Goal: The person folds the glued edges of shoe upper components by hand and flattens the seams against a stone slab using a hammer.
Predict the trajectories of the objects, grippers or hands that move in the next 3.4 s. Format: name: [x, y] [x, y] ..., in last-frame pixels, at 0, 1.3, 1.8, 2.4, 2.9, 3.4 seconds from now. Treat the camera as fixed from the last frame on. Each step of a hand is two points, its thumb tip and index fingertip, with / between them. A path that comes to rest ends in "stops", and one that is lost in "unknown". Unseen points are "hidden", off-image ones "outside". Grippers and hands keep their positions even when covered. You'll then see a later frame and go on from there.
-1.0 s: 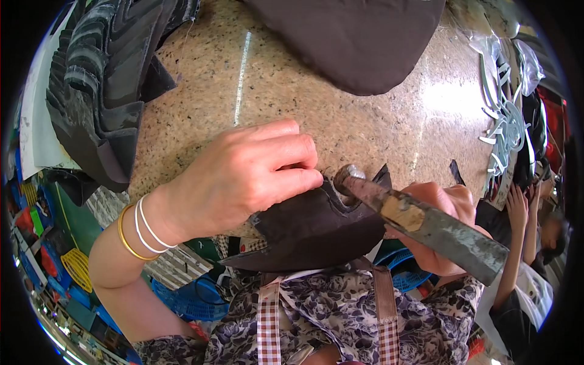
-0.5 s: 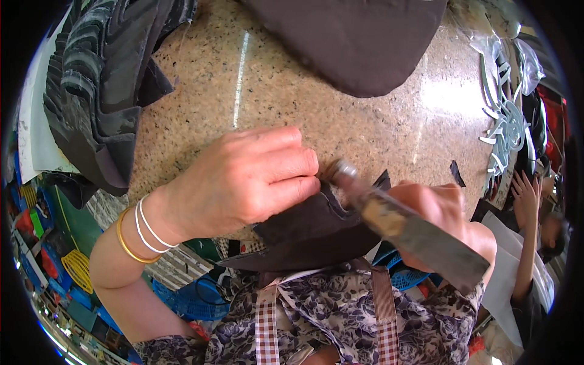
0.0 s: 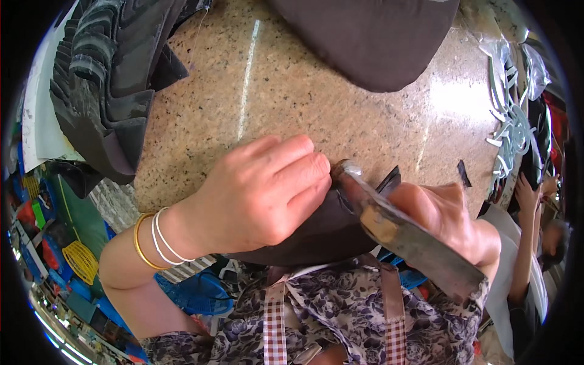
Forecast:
metal hammer with wooden handle: [391, 228] [388, 209] [364, 226] [365, 211] [381, 198] [396, 211]
dark brown shoe upper: [315, 233] [301, 230] [283, 235] [290, 237] [307, 239] [316, 229]
left hand: [310, 186]/[325, 175] [289, 183]/[300, 174] [276, 186]/[268, 178] [262, 201]/[260, 184] [277, 214]/[267, 194] [291, 233]/[291, 213]
right hand: [385, 221]/[401, 212] [381, 217]/[391, 197] [364, 227]/[372, 202] [362, 230]/[367, 202] [371, 225]/[372, 195] [348, 214]/[344, 197]

